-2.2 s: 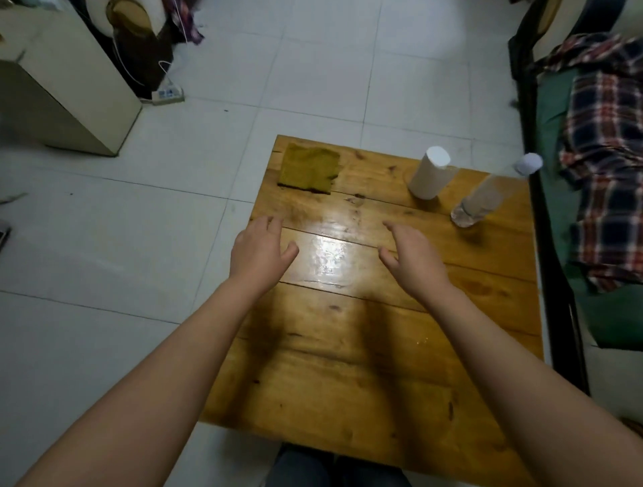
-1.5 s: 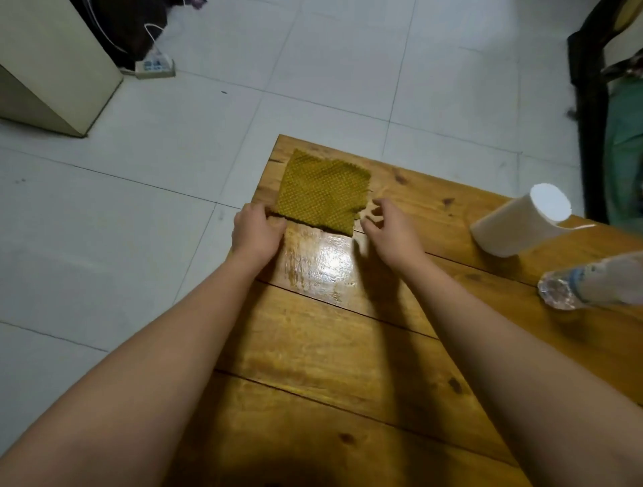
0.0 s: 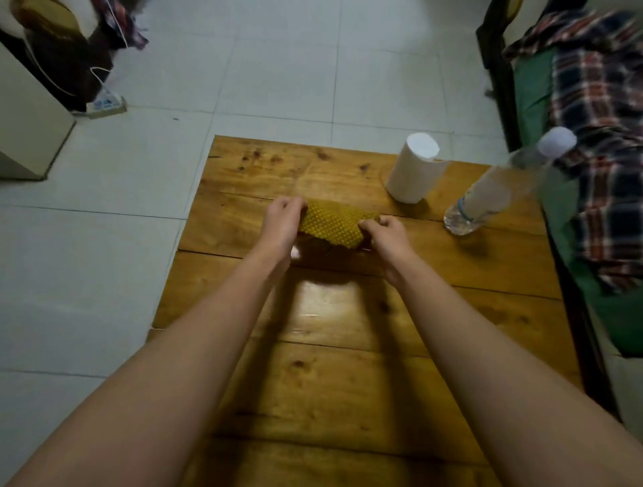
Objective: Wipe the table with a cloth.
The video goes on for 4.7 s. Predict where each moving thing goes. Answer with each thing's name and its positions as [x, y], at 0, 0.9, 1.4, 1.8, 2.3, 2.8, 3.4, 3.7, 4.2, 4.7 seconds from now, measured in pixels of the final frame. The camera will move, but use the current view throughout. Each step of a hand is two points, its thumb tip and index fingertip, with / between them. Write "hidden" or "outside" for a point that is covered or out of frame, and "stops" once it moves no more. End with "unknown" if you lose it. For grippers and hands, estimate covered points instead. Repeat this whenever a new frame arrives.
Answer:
yellow-green cloth: [335, 223] [460, 371] [454, 364] [435, 351] [440, 378] [447, 398] [478, 409] [435, 392] [443, 374] [349, 362]
left hand: [303, 202]/[306, 206] [422, 349]/[422, 355] [422, 334]/[421, 324] [375, 357]/[370, 331] [353, 396]/[339, 358] [348, 398]/[340, 360] [346, 397]/[338, 361] [318, 390]/[316, 358] [294, 373]/[293, 342] [276, 369]/[275, 337]
right hand: [359, 220]/[363, 221] [477, 373]/[489, 364] [482, 366]/[497, 346] [424, 353]/[423, 318] [415, 400]/[420, 358] [410, 389]/[418, 352] [449, 387]/[466, 355] [401, 370]/[411, 335] [418, 351]/[429, 320] [311, 358]/[318, 321]

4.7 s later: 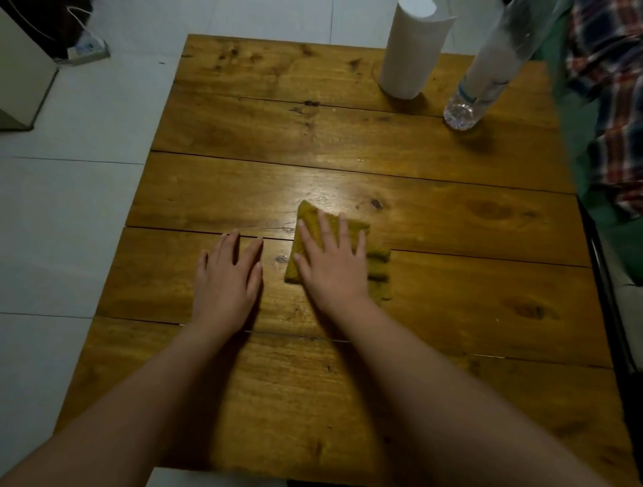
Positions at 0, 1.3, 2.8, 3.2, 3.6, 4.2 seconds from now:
yellow-green cloth: [335, 251] [491, 337] [443, 312] [447, 316] [451, 315] [417, 289]
left hand: [258, 262]/[257, 234] [325, 281]/[327, 250] [341, 285]/[327, 255] [408, 286]/[392, 269] [421, 290]/[405, 284] [373, 269]/[368, 274]
right hand: [294, 250]/[302, 213] [472, 320]/[501, 291] [466, 302]/[476, 275] [479, 307]/[488, 306] [483, 297]/[489, 298] [453, 268]/[459, 269]

